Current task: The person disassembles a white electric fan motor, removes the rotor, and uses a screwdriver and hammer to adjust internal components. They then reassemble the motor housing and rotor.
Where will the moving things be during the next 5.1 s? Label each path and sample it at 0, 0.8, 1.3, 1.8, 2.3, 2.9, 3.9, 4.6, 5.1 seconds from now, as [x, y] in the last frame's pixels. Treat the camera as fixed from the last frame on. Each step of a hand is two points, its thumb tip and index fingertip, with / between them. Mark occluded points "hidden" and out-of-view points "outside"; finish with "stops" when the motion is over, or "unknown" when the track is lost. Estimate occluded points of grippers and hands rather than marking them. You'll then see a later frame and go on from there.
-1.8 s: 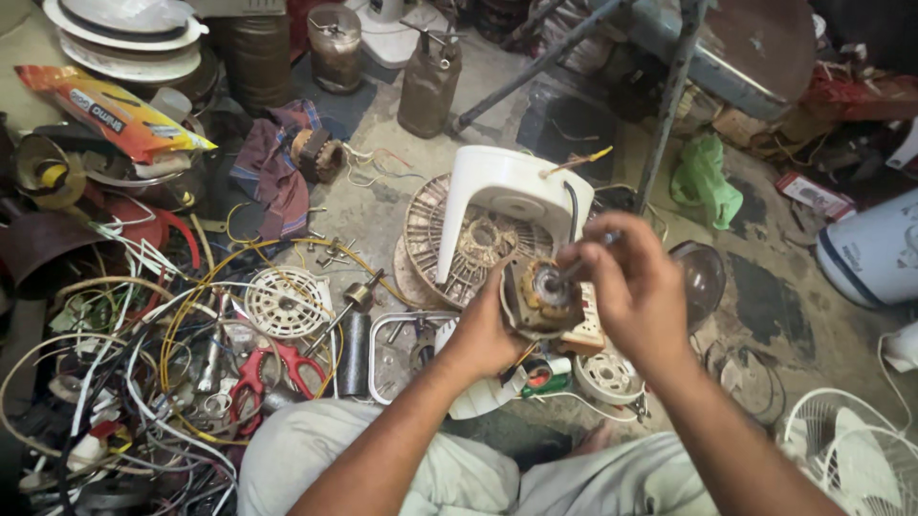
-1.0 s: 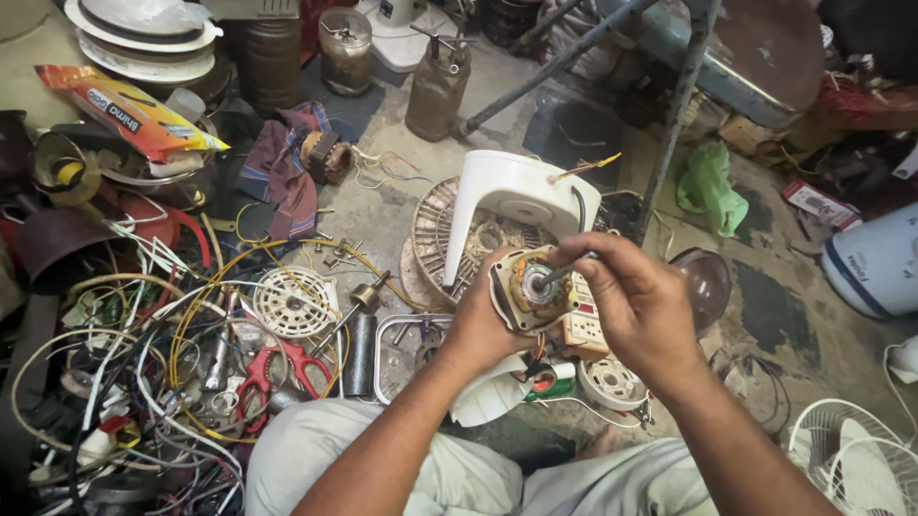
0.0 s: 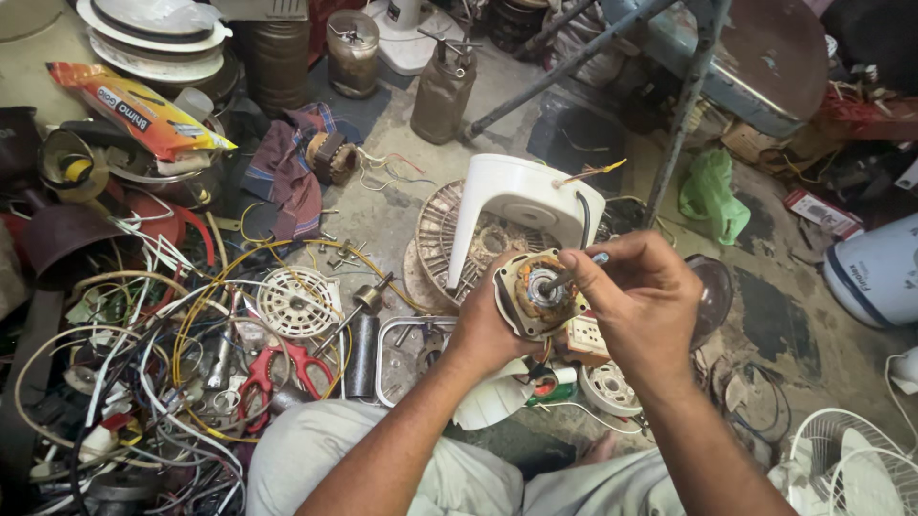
right hand: [575, 259]/[591, 257] [576, 268]/[607, 221] [580, 260]/[571, 244] [599, 275]/[619, 242] [620, 272]/[649, 269] [646, 272]/[614, 252] [664, 297]/[627, 256] [611, 263]/[653, 264] [622, 269]/[640, 262]

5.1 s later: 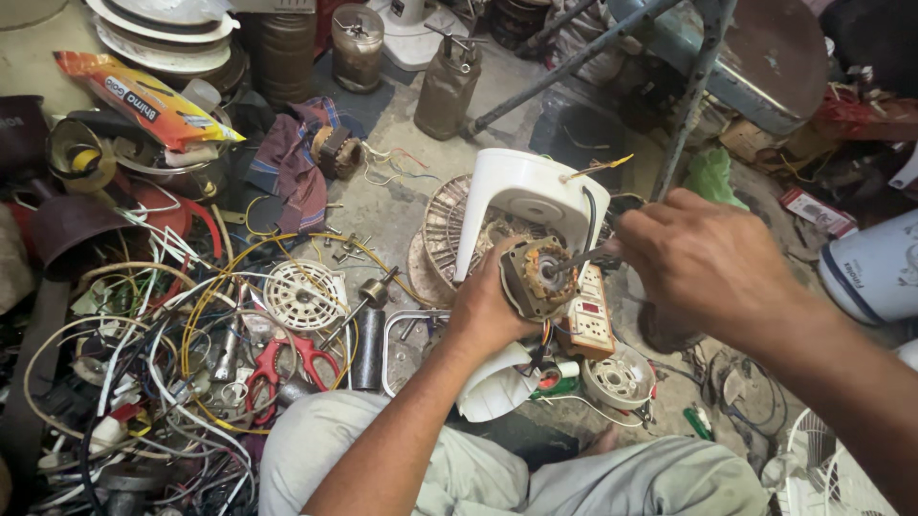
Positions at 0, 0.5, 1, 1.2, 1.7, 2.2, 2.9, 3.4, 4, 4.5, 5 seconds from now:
right hand: [622, 253]/[640, 247] [622, 263]/[626, 245] [594, 256]/[618, 255] [611, 261]/[618, 250] [602, 250]/[626, 241] [611, 241]/[597, 229] [594, 232]/[603, 226] [593, 236]/[615, 231] [619, 272]/[648, 269] [649, 277]/[641, 255] [641, 283]/[641, 257]

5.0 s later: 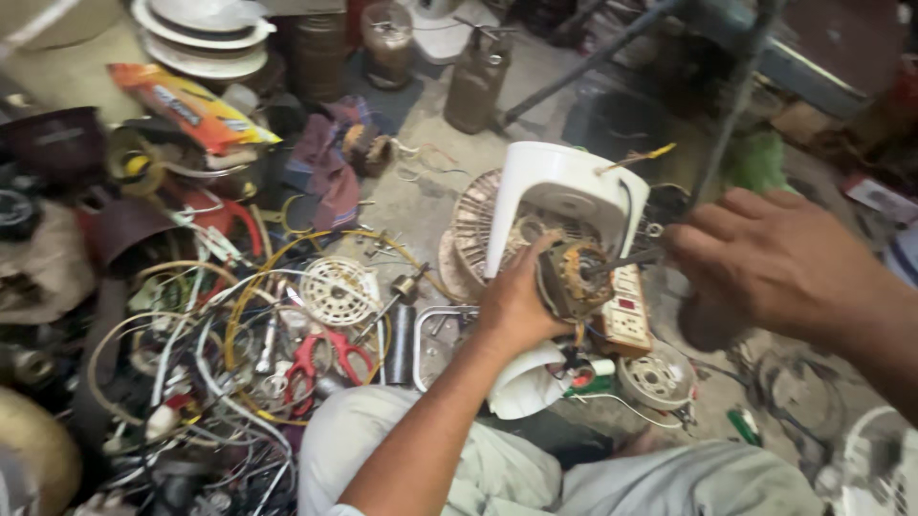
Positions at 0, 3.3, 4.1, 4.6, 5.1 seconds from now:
fan motor with copper windings and rotor shaft: [575, 278] [453, 254] [569, 292] [557, 281] [555, 288]
left hand: [582, 325]/[556, 233] [483, 310]/[441, 271] [595, 339]/[550, 275] [583, 320]/[547, 266] [582, 323]/[548, 276]
right hand: [689, 274]/[688, 247] outside [669, 313]/[632, 260] [665, 382]/[669, 364] [569, 360]/[592, 354]

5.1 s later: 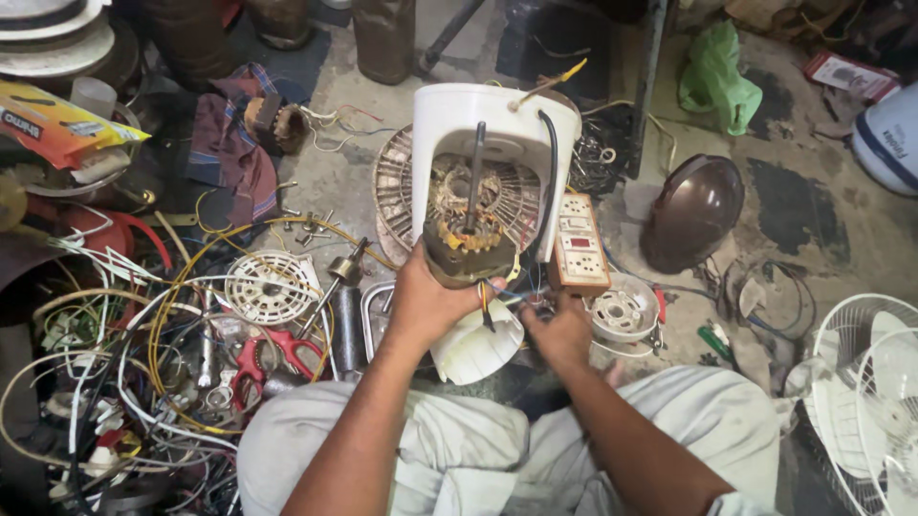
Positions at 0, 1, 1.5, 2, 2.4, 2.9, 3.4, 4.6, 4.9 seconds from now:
fan motor with copper windings and rotor shaft: [470, 249] hidden hidden hidden [598, 267] [505, 273] [493, 264] [490, 260] [479, 257]
small oil bottle with red nozzle: outside outside outside outside outside [615, 163] [592, 157] [605, 237] [663, 297]
right hand: [526, 309]/[550, 299] outside outside outside outside [637, 196]/[644, 140] [619, 177]/[612, 131] [599, 262]/[618, 213] [644, 319]/[669, 276]

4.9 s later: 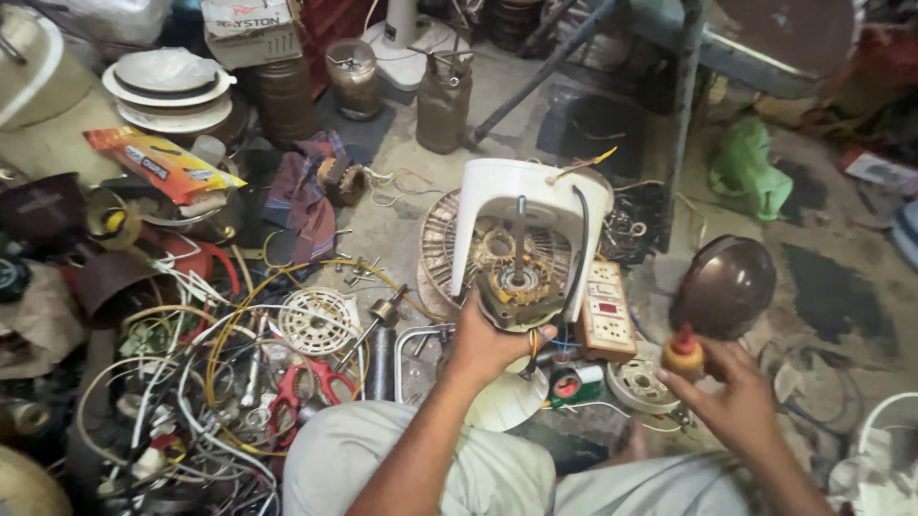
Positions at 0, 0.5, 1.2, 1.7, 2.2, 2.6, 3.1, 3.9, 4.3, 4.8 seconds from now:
fan motor with copper windings and rotor shaft: [519, 294] [511, 301] [511, 305] [498, 305] [458, 279] [496, 290] [542, 322] [530, 319] [538, 327] [541, 326]
round metal motor end cover: [542, 317] [542, 317] [542, 317] [542, 317] [513, 304] [581, 262] [634, 241] [553, 311] [562, 320] [568, 317]
small oil bottle with red nozzle: [684, 355] [787, 389] [733, 415] stops
left hand: [551, 331]/[516, 278] [546, 335]/[502, 277] [547, 339]/[506, 283] [536, 339]/[492, 293] [506, 303]/[454, 267] [534, 325]/[481, 271] [552, 372]/[507, 280] [547, 366]/[513, 278] [557, 369]/[522, 279] [556, 369]/[524, 281]
right hand: [666, 376]/[692, 338] [752, 395]/[774, 385] [782, 419]/[809, 396] [579, 352]/[580, 337] [529, 293]/[536, 275] [614, 267]/[609, 271] [663, 272]/[677, 277] [619, 337]/[634, 228] [560, 372]/[554, 271] [548, 356]/[591, 276]

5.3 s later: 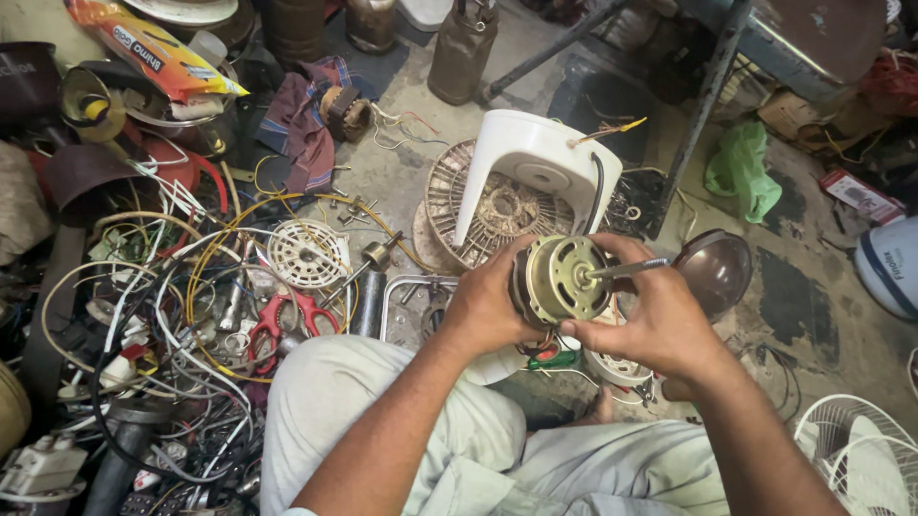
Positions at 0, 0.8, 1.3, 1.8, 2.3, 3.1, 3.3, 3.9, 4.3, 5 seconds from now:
fan motor with copper windings and rotor shaft: [548, 284] [554, 290] [578, 297] [580, 292] [565, 306] [557, 286] [541, 267] [553, 270] [561, 269] [573, 295]
round metal motor end cover: [571, 278] [579, 286] [607, 298] [611, 290] [590, 316] [564, 279] [548, 237] [564, 243] [572, 240] [593, 281]
left hand: [557, 330]/[539, 234] [556, 339]/[547, 242] [554, 341]/[555, 256] [559, 341]/[553, 239] [539, 327]/[546, 239] [567, 335]/[531, 230] [536, 324]/[563, 276] [532, 322]/[568, 281] [550, 318]/[574, 280] [553, 342]/[547, 244]
right hand: [566, 330]/[595, 239] [573, 334]/[594, 247] [600, 334]/[593, 280] [593, 323]/[598, 274] [574, 362]/[613, 262] [568, 352]/[603, 229] [619, 264]/[587, 223] [623, 225]/[573, 222] [611, 238]/[569, 226] [611, 272]/[588, 267]

